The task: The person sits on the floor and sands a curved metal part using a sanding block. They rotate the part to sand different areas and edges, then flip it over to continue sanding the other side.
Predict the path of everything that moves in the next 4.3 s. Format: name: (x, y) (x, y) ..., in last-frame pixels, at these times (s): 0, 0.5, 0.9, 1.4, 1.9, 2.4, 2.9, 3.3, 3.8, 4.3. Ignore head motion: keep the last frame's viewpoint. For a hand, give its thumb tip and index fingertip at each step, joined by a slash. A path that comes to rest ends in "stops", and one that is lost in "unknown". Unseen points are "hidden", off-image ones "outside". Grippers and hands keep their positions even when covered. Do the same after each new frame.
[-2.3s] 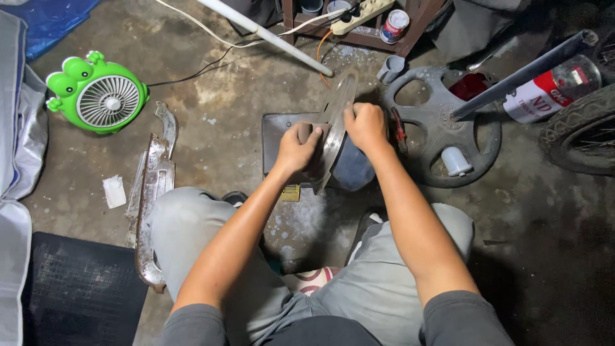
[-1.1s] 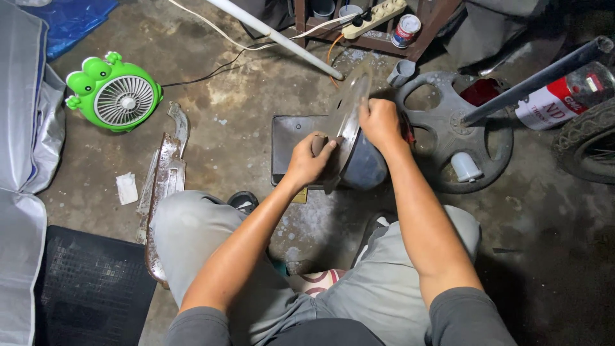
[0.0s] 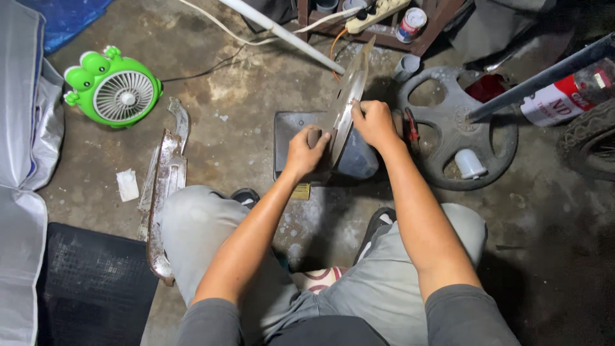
small dark sanding block: (313, 137) (322, 141) (326, 136) (350, 80) (327, 151) (353, 84) (329, 155) (346, 92) (346, 100) (333, 134)
left hand: (328, 137)/(320, 133) (338, 139)/(328, 136) (344, 129)/(326, 136) (362, 86)/(346, 83) (340, 146)/(327, 149) (363, 87)/(348, 85) (343, 147)/(330, 150) (361, 92)/(346, 94) (358, 104)/(343, 97) (339, 140)/(329, 133)
right hand: (356, 105)/(365, 125) (357, 102)/(357, 124) (359, 99)/(356, 108) (363, 97)/(357, 120) (365, 100)/(358, 121) (368, 98)/(361, 119) (366, 102)/(360, 123) (363, 106)/(359, 126) (364, 106)/(359, 127) (364, 108)/(358, 119)

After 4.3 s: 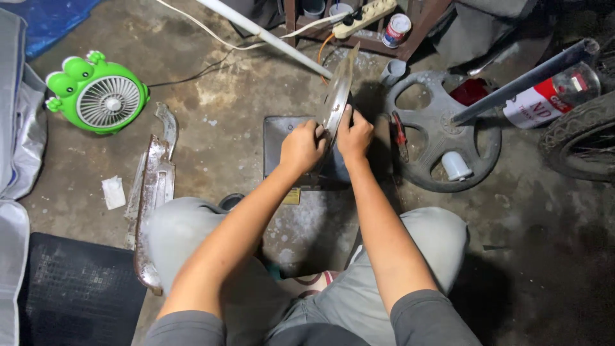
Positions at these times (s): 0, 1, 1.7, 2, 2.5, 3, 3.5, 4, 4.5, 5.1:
curved metal cover: (337, 113) (330, 125) (337, 121) (339, 117) (332, 121) (338, 122) (341, 118) (338, 124) (340, 115) (341, 123)
small dark sanding block: (319, 134) (335, 64) (339, 93) (337, 93) (336, 70) (340, 83) (333, 119) (345, 72) (329, 118) (350, 60)
left hand: (325, 139)/(315, 133) (339, 69)/(336, 72) (341, 101)/(335, 91) (338, 104)/(333, 95) (341, 82)/(334, 75) (345, 94)/(339, 81) (339, 126)/(333, 114) (348, 82)/(347, 70) (336, 121)/(332, 115) (351, 65)/(344, 73)
right hand: (349, 107)/(344, 118) (340, 127)/(338, 127) (345, 117)/(340, 122) (346, 115)/(340, 118) (346, 116)/(340, 129) (352, 117)/(346, 135) (354, 116)/(348, 133) (350, 118)/(347, 136) (348, 115)/(345, 133) (349, 123)/(348, 128)

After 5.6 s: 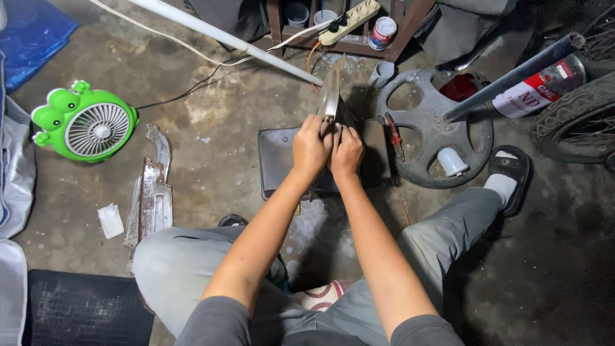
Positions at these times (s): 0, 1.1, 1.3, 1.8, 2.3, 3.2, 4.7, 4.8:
small dark sanding block: (325, 125) (318, 143) (320, 140) (334, 73) (325, 119) (332, 70) (332, 94) (332, 98)
left hand: (331, 128)/(327, 124) (327, 137)/(325, 136) (328, 136)/(325, 132) (337, 83)/(334, 77) (332, 120)/(329, 117) (336, 80)/(333, 72) (338, 100)/(333, 86) (337, 104)/(333, 89)

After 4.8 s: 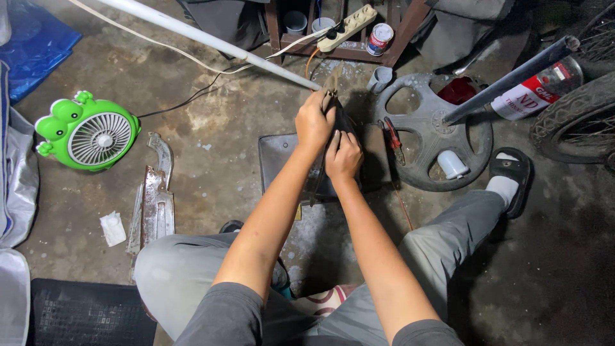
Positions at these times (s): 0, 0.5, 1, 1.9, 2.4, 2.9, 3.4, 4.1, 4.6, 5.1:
small dark sanding block: (328, 100) (322, 126) (329, 77) (323, 81) (318, 131) (322, 99) (320, 96) (320, 81) (317, 98) (319, 84)
left hand: (333, 106)/(329, 92) (328, 124)/(329, 114) (333, 89)/(331, 80) (331, 90)/(326, 84) (328, 129)/(331, 118) (334, 97)/(330, 91) (330, 95)/(323, 88) (331, 83)/(322, 72) (328, 97)/(318, 88) (332, 87)/(324, 78)

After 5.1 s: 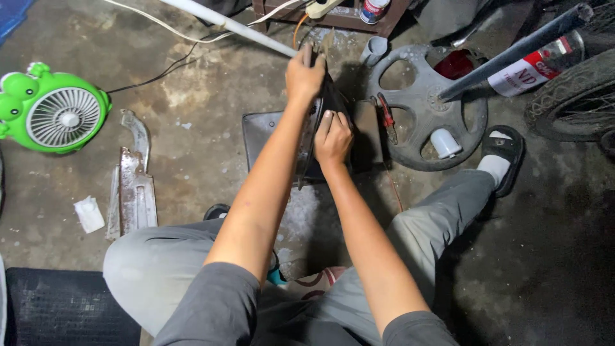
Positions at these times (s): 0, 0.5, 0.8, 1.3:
small dark sanding block: (308, 56) (308, 78) (301, 114) (291, 171)
left hand: (322, 59)/(313, 49) (324, 75)/(310, 68) (324, 109)/(303, 101) (307, 166)/(294, 149)
right hand: (328, 114)/(326, 120) (332, 112)/(328, 119) (335, 113)/(328, 120) (344, 109)/(333, 119)

